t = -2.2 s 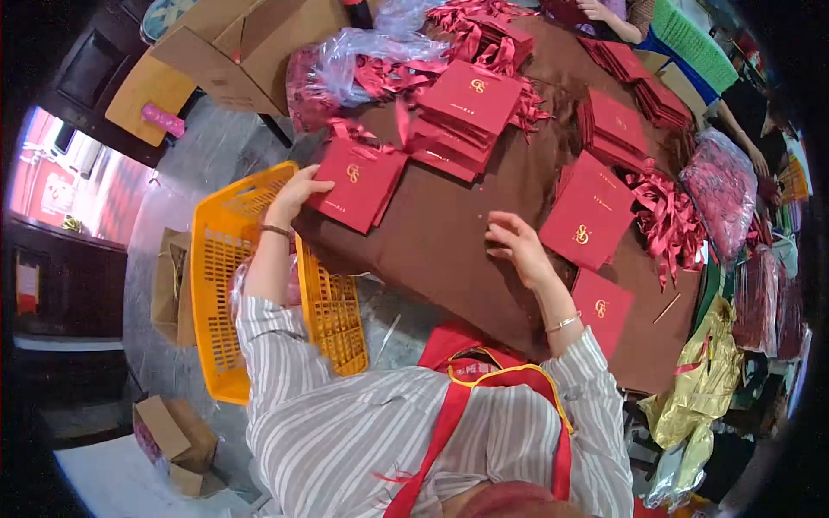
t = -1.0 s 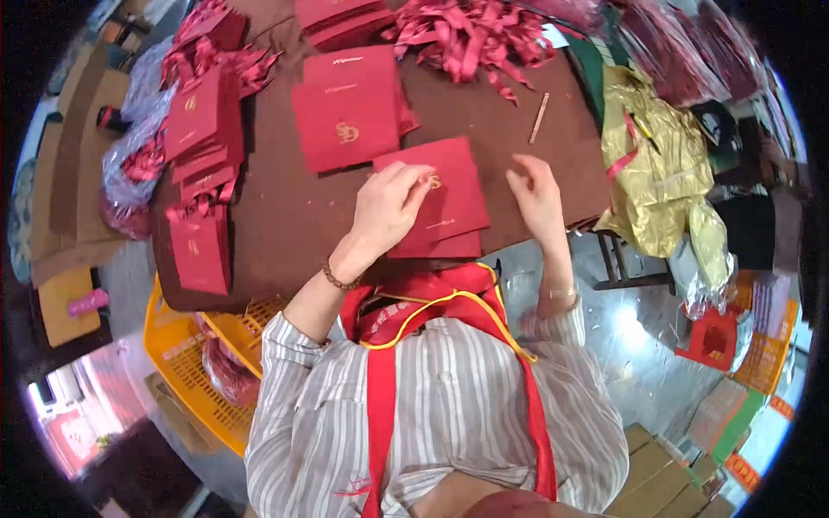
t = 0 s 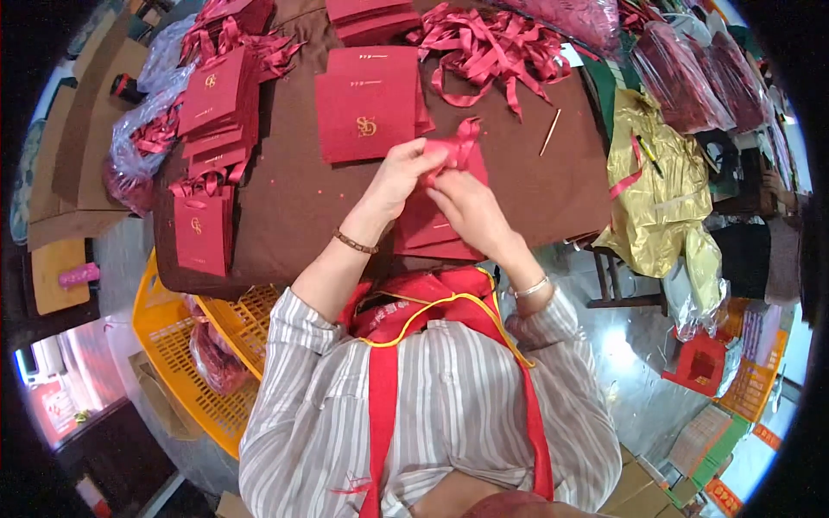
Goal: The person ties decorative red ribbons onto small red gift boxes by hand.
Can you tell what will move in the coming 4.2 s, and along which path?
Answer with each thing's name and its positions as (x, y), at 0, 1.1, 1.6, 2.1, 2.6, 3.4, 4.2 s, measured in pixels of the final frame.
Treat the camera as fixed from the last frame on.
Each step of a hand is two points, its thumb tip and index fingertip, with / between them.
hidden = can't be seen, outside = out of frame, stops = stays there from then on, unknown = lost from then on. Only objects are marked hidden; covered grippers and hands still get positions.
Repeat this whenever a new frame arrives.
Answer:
red paper gift bag with gold logo: (434, 218) (434, 218) (426, 226) (418, 280) (418, 287) (425, 288) (396, 298)
red satin ribbon: (453, 145) (270, 194) (302, 241) (314, 258) (323, 259) (337, 257) (318, 250)
left hand: (438, 147)/(448, 145) (198, 163)/(211, 146) (401, 210)/(400, 205) (413, 242)/(411, 236) (416, 242)/(413, 236) (421, 253)/(417, 248) (407, 242)/(403, 237)
right hand: (435, 195)/(436, 183) (480, 81)/(488, 68) (428, 193)/(433, 172) (447, 242)/(448, 229) (442, 247)/(442, 231) (442, 254)/(437, 232) (427, 259)/(430, 241)

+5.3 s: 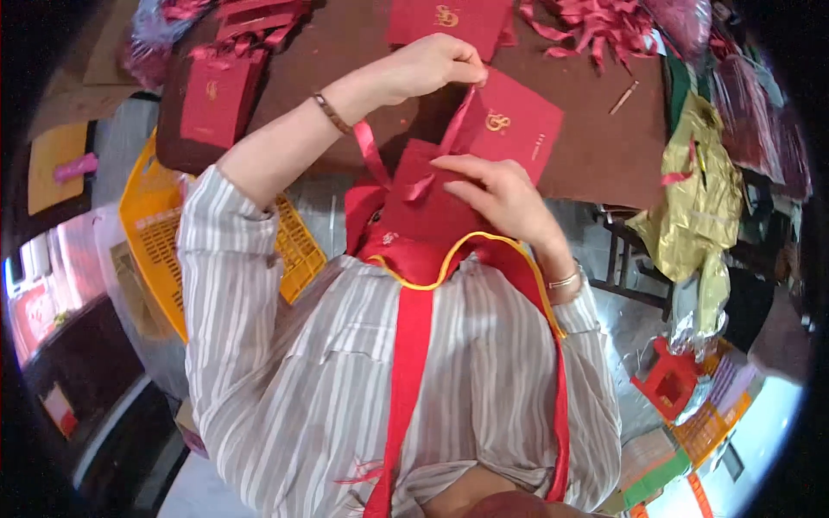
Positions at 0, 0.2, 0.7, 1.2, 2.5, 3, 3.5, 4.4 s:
red paper gift bag with gold logo: (440, 205) (445, 202) (445, 201) (454, 197) (479, 210) (483, 212) (471, 218) (444, 206)
red satin ribbon: (447, 140) (426, 168) (405, 171) (378, 188) (409, 164) (411, 165) (421, 160) hidden
left hand: (482, 75)/(479, 80) (441, 85)/(439, 74) (378, 188)/(392, 165) (293, 242)/(309, 228) (483, 185)/(482, 181) (483, 186)/(486, 176) (486, 190)/(499, 172) (472, 179)/(463, 175)
right hand: (453, 186)/(442, 162) (468, 171)/(461, 144) (491, 185)/(497, 164) (504, 191)/(513, 168) (494, 197)/(507, 182) (492, 197)/(504, 181) (498, 199)/(508, 184) (482, 193)/(490, 184)

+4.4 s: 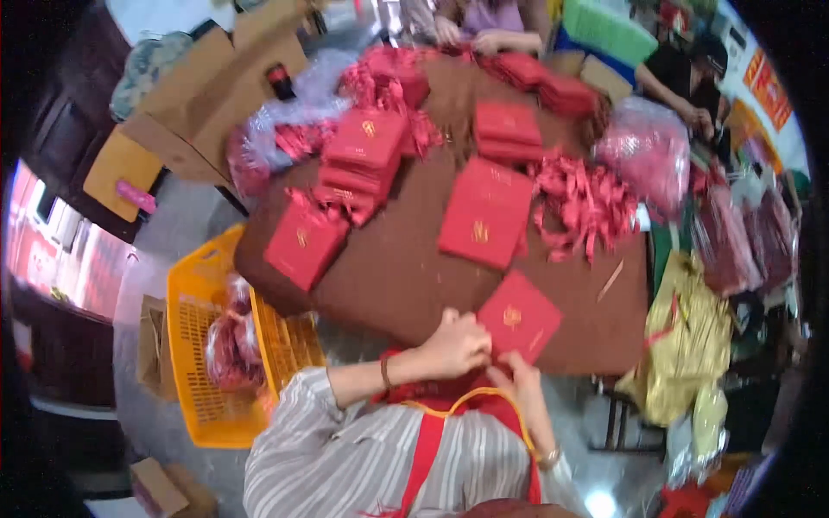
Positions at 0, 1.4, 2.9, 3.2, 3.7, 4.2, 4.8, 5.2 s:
red paper gift bag with gold logo: (464, 378) (449, 373) (472, 339) (490, 324) (511, 337) (514, 343) (516, 372) (512, 372)
red satin ribbon: hidden (511, 295) (509, 312) (532, 305) (548, 297) (555, 296) (572, 339) (570, 335)
left hand: (487, 360)/(481, 356) (527, 232)/(525, 238) (471, 277)/(486, 276) (458, 325)/(471, 284) (497, 355)/(504, 314) (489, 332)/(490, 304) (548, 264)/(563, 262) (554, 224)/(556, 220)
right hand: (493, 371)/(500, 365) (488, 366)/(494, 359) (517, 353)/(526, 343) (538, 328)/(549, 314) (543, 344)/(549, 320) (567, 342)/(591, 328) (548, 364)/(555, 356) (541, 367)/(545, 358)

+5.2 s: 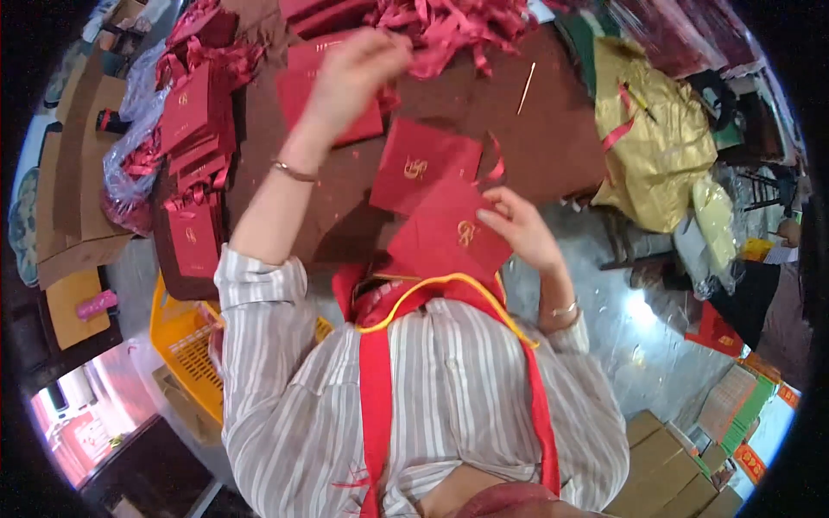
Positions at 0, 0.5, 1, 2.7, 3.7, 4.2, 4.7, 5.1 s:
red paper gift bag with gold logo: (451, 236) (434, 243) (437, 253) (439, 254) (390, 277) (384, 281) (399, 253) (411, 264)
red satin ribbon: (497, 166) (470, 176) (468, 181) (463, 189) (409, 209) (397, 206) (414, 191) (427, 205)
red satin ribbon: (412, 62) (287, 217) (316, 217) (321, 214) (369, 258) (372, 267) (381, 245) (386, 236)
left hand: (392, 56)/(394, 50) (382, 199)/(385, 189) (417, 232)/(421, 221) (418, 218)/(412, 219) (387, 233)/(391, 231) (387, 247)/(387, 245) (388, 166)/(390, 165) (378, 197)/(386, 205)
right hand: (481, 216)/(481, 203) (453, 211)/(447, 204) (452, 214)/(445, 206) (447, 220)/(448, 207) (399, 260)/(405, 247) (407, 263)/(404, 250) (413, 235)/(413, 223) (402, 245)/(401, 227)

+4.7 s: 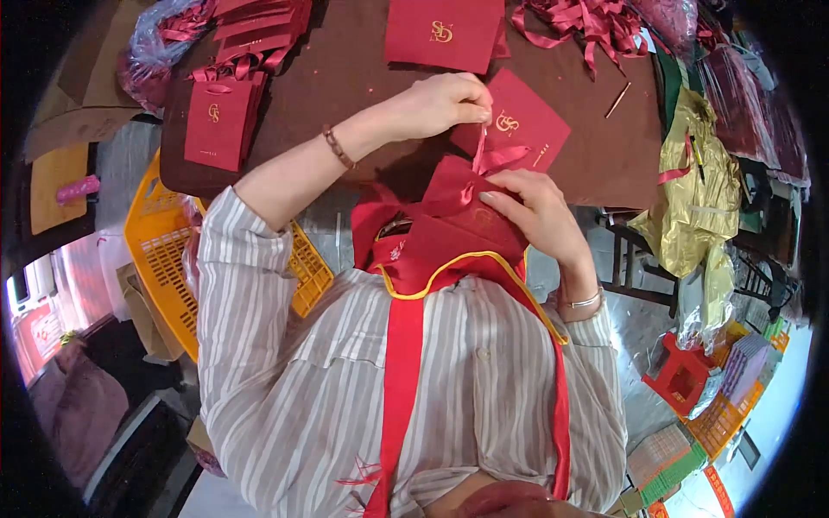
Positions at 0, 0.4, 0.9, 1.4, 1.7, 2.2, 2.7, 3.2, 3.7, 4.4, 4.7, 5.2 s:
red paper gift bag with gold logo: (466, 212) (468, 227) (460, 226) (459, 209) (460, 189) (463, 202) (469, 225) (476, 238) (470, 222) (472, 192) (457, 200) (481, 201)
red satin ribbon: (505, 157) (505, 174) (500, 158) (494, 135) (495, 134) (485, 134) (513, 155) (522, 162) (514, 159) (502, 144) (505, 150) (525, 144)
red satin ribbon: (447, 197) (451, 189) (450, 169) hidden hidden hidden (432, 203) (416, 200) (421, 164) (467, 158) (475, 171) (466, 177)
left hand: (488, 121)/(485, 120) (459, 146)/(461, 158) (461, 123)/(463, 133) (454, 180)/(442, 132) (454, 164)/(455, 136) (449, 181)/(451, 159) (397, 230)/(405, 198) (352, 243)/(365, 205) (383, 141)/(388, 114) (461, 152)/(467, 152) (462, 156)/(475, 155) (453, 164)/(456, 163)
right hand: (490, 200)/(490, 188) (469, 205)/(469, 185) (461, 201)/(460, 183) (476, 186)/(480, 173) (491, 167)/(499, 163) (514, 211)/(519, 198) (519, 218)/(523, 200) (517, 234)/(523, 224) (512, 214)/(511, 199) (490, 188)/(488, 172) (485, 198)/(483, 183) (518, 196)/(522, 176)

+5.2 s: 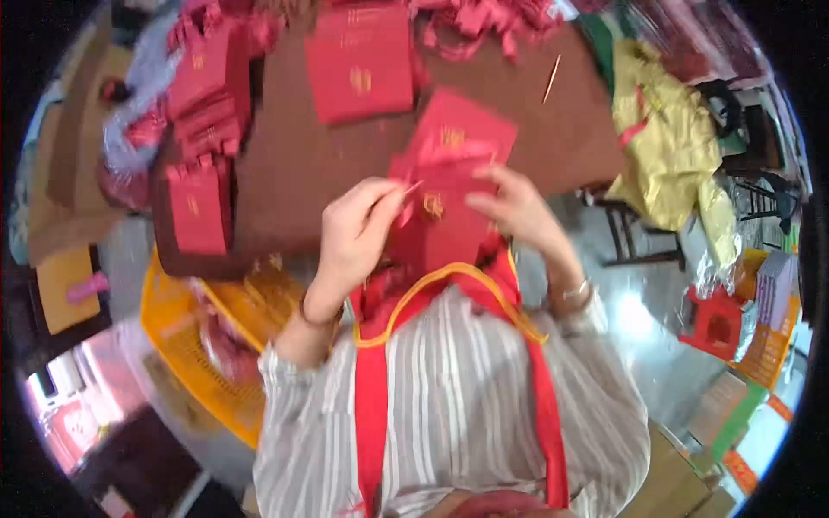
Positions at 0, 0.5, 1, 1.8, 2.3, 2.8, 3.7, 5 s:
red paper gift bag with gold logo: (438, 218) (449, 236) (440, 232) (432, 229) (444, 244) (447, 246) (448, 250) (431, 261)
red satin ribbon: (460, 152) (450, 172) (451, 171) (448, 171) (446, 170) (445, 175) (439, 182) (436, 181)
red satin ribbon: (405, 201) (412, 179) (412, 175) (346, 212) (383, 214) (370, 229) (364, 231) (346, 245)
left hand: (389, 194)/(393, 192) (439, 220)/(436, 218) (443, 215)/(435, 213) (252, 205)/(259, 199) (435, 218)/(429, 216) (439, 219)/(433, 218) (436, 234)/(432, 237) (433, 225)/(428, 216)
right hand: (469, 201)/(468, 182) (456, 221)/(456, 203) (449, 200)/(444, 196) (453, 208)/(454, 189) (457, 219)/(459, 200) (464, 216)/(456, 207) (466, 222)/(458, 215) (453, 235)/(453, 219)

